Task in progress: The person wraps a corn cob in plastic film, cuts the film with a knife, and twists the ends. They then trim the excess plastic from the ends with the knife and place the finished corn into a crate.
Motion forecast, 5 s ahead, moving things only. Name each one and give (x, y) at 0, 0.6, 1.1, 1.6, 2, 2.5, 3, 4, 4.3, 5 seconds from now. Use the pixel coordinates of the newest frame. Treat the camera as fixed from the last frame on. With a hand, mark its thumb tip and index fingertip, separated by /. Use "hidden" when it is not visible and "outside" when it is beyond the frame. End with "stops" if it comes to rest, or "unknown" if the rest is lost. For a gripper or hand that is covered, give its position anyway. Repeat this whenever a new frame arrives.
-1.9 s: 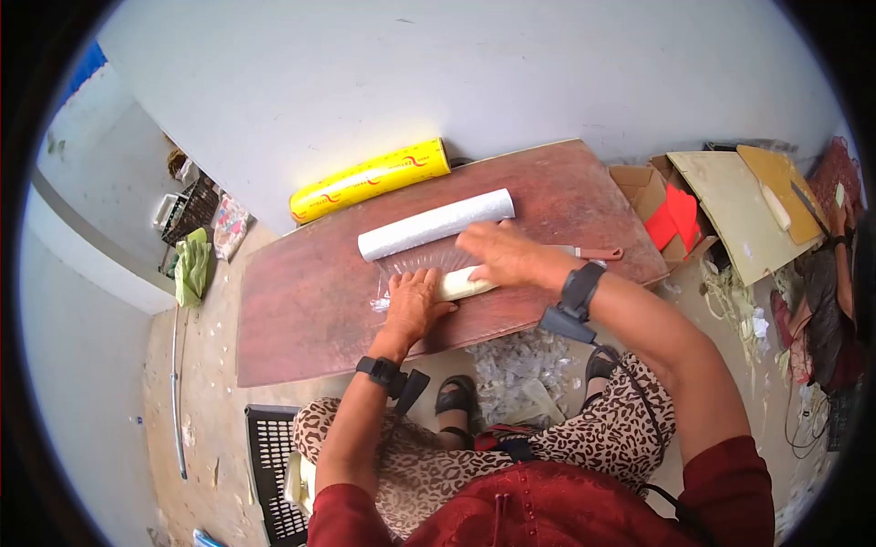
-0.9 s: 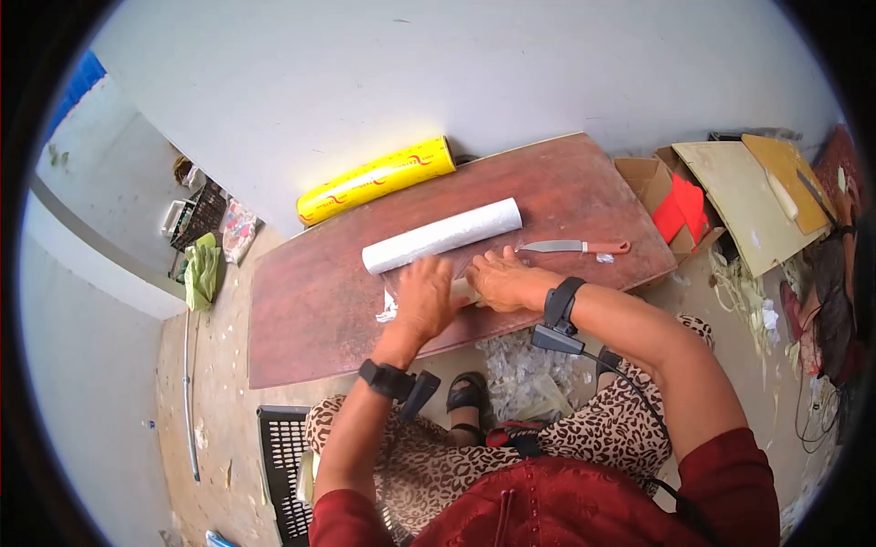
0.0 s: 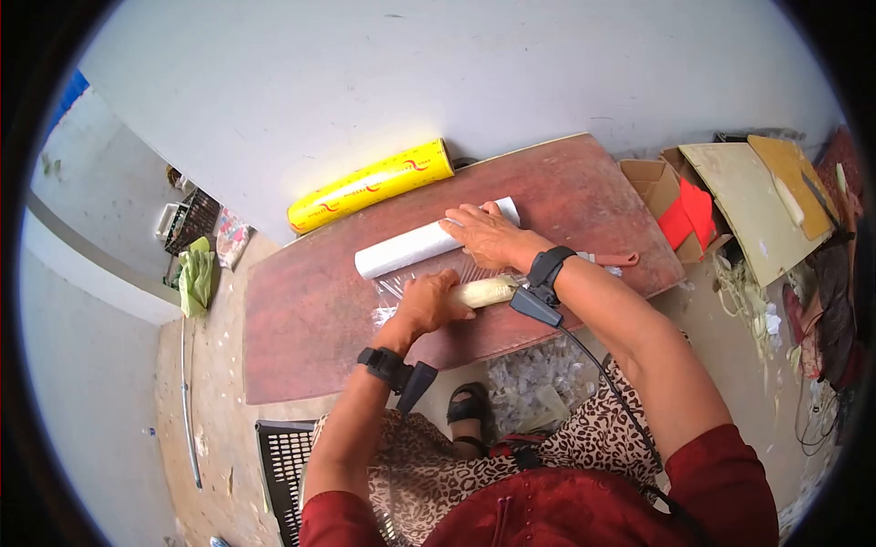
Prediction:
pale corn cob in plastic film: (465, 295) (452, 294) (454, 298) (458, 298) (448, 306) (438, 303) (439, 303) (459, 297) (461, 297) (469, 321)
knife with reddish handle: (591, 257) (591, 257) (591, 257) (575, 256) (546, 244) (403, 292) (405, 292) (583, 264) stops
left hand: (470, 317)/(456, 289) (457, 320)/(437, 284) (440, 328)/(423, 287) (453, 320)/(443, 287) (439, 319)/(439, 292) (431, 320)/(420, 294) (432, 323)/(423, 292) (465, 315)/(450, 284) (466, 315)/(453, 285) (471, 337)/(461, 305)
right hand: (467, 240)/(447, 224) (476, 315)/(476, 282) (520, 293)/(522, 267) (579, 262)/(583, 250) (568, 243)/(566, 238) (434, 281)/(426, 278) (437, 282)/(428, 281) (590, 265)/(586, 257) (524, 242)/(518, 225) (465, 255)/(447, 228)

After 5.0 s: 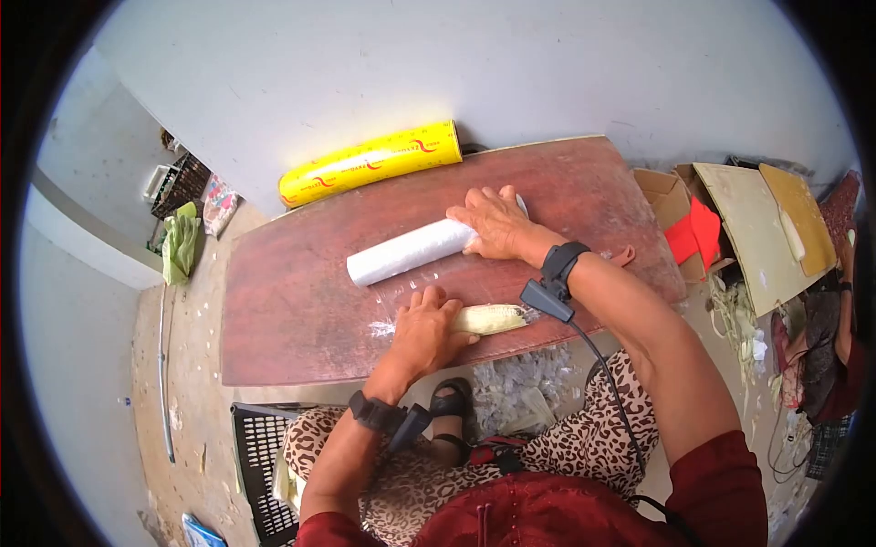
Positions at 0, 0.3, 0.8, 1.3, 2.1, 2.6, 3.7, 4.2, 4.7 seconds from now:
pale corn cob in plastic film: (469, 321) (465, 324) (458, 321) (455, 361) (433, 360) (445, 337) (464, 332) (442, 308) (466, 342)
white roll of plastic film: (437, 241) (437, 242) (434, 241) (432, 237) (427, 221) stops
left hand: (471, 338)/(463, 303) (464, 346)/(452, 311) (467, 337)/(453, 308) (449, 344)/(458, 358) (433, 371)/(446, 360) (462, 378)/(442, 333) (497, 345)/(480, 312) (455, 326)/(444, 296) (489, 337)/(481, 310)
right hand: (470, 249)/(454, 217) (452, 256)/(431, 219) (440, 259)/(409, 234) (440, 241)/(424, 208) (542, 227)/(552, 233) (501, 257)/(505, 286) (549, 226)/(551, 225) (515, 262)/(519, 306) (514, 279)/(519, 286)

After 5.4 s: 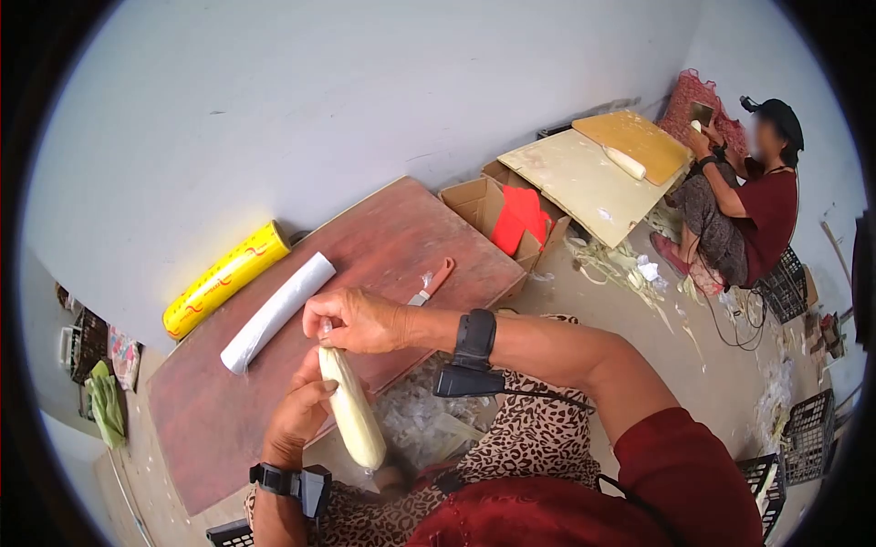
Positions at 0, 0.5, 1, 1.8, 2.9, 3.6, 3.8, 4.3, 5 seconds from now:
pale corn cob in plastic film: (350, 408) (343, 398) (284, 388) (327, 415) (286, 353) (344, 393) (333, 392) (328, 401) (338, 403)
left hand: (331, 376)/(343, 348) (302, 330)/(333, 336) (321, 347)/(313, 354) (347, 367)/(346, 356) (232, 330)/(242, 331) (357, 413)/(325, 341) (345, 408)/(326, 358) (355, 413)/(341, 368) (345, 396)/(349, 358)
right hand: (327, 340)/(320, 333) (322, 342)/(303, 336) (293, 315)/(342, 359) (324, 350)/(329, 349) (291, 368)/(300, 367) (359, 413)/(365, 404) (347, 374)/(357, 364) (352, 334)/(351, 335) (341, 321)/(337, 325)

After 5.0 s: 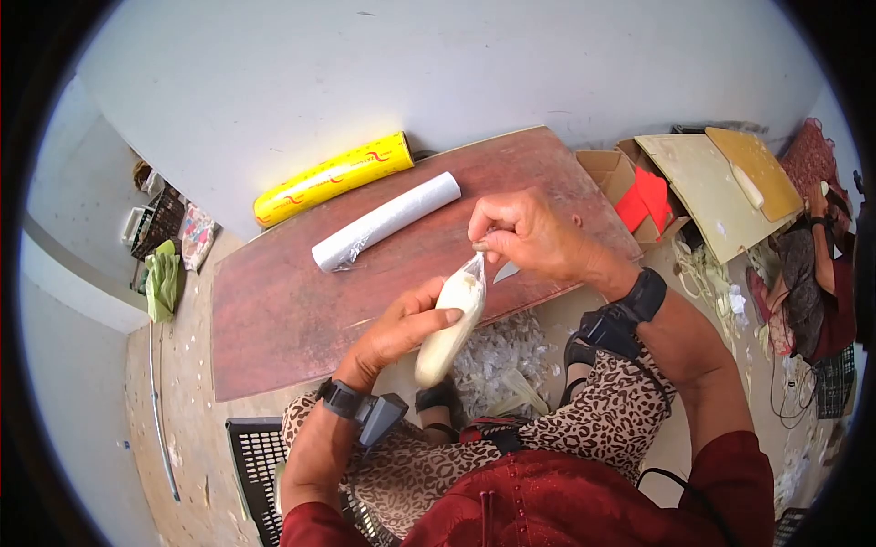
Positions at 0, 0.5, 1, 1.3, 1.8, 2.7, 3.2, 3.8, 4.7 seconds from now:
pale corn cob in plastic film: (449, 325) (414, 292) (437, 321) (440, 316) (451, 328) (448, 323) (448, 346) (445, 342) (440, 338)
left hand: (458, 320)/(470, 282) (441, 300)/(436, 247) (437, 284)/(449, 271) (472, 315)/(455, 282) (452, 299)/(469, 268) (479, 310)/(478, 277) (440, 288)/(473, 284) (438, 283)/(439, 286) (453, 309)/(453, 283)
right hand: (486, 240)/(480, 242) (471, 214)/(477, 262) (458, 249)/(464, 252) (472, 264)/(472, 263) (475, 259)/(471, 261) (470, 268)/(464, 267) (468, 273)/(463, 267) (446, 279)/(472, 300) (472, 275)/(475, 276)

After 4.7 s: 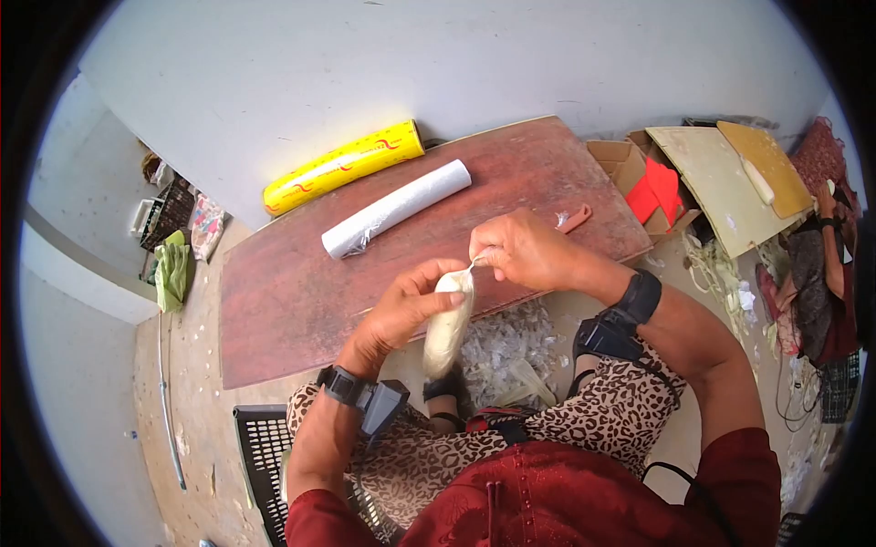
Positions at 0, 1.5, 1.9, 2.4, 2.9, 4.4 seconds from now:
pale corn cob in plastic film: (448, 324) (461, 388) (465, 381) (467, 378) (471, 377) (476, 371)
knife with reddish handle: (561, 228) (561, 228) (561, 228) (539, 238) (499, 258) (451, 325)
left hand: (461, 295)/(462, 270) (461, 323)/(474, 336) (466, 320)/(470, 332) (465, 318)/(470, 335) (465, 318)/(473, 332) (467, 310)/(476, 322)
right hand: (480, 261)/(484, 262) (471, 312)/(474, 308) (477, 302)/(478, 298) (552, 237)/(551, 226) (518, 248)/(523, 244) (489, 316)/(499, 308)

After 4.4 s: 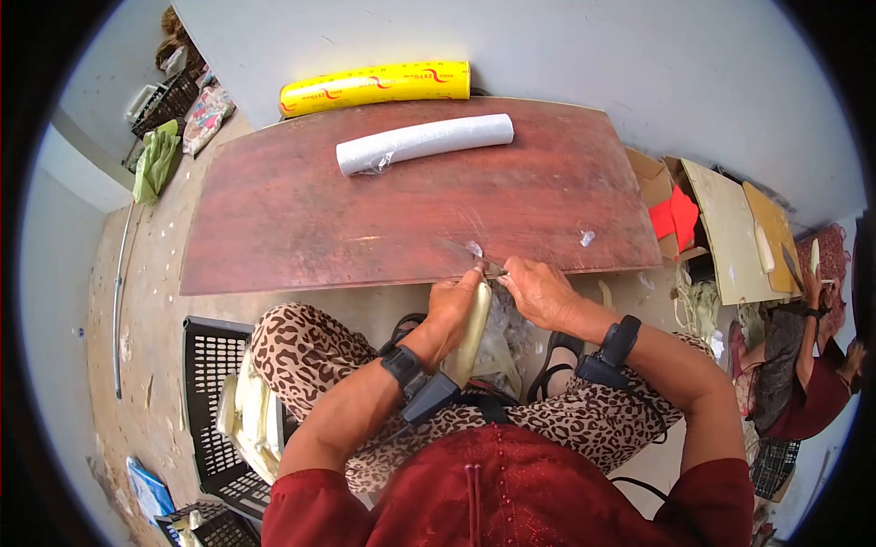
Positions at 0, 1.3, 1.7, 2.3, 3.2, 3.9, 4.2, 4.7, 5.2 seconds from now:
pale corn cob in plastic film: (469, 335) (467, 334) (468, 336) (459, 337) (459, 337) (443, 263) (456, 262) (488, 234) (490, 171)
knife with reddish handle: (495, 278) (505, 275) (499, 274) (533, 290) (494, 276) (537, 259) (525, 260) (573, 204) (626, 151)
left hand: (478, 268)/(483, 284) (475, 269)/(478, 291) (476, 270)/(481, 290) (474, 274)/(475, 287) (468, 275)/(472, 285) (387, 205)/(402, 199) (398, 200)/(416, 194) (456, 272)/(443, 177) (442, 203)/(442, 146)
right hand: (504, 281)/(516, 275) (518, 293)/(525, 286) (520, 297)/(519, 286) (552, 311)/(551, 300) (519, 300)/(517, 289) (512, 267)/(492, 275) (500, 284)/(477, 280) (538, 227)/(516, 236) (611, 133)/(570, 164)

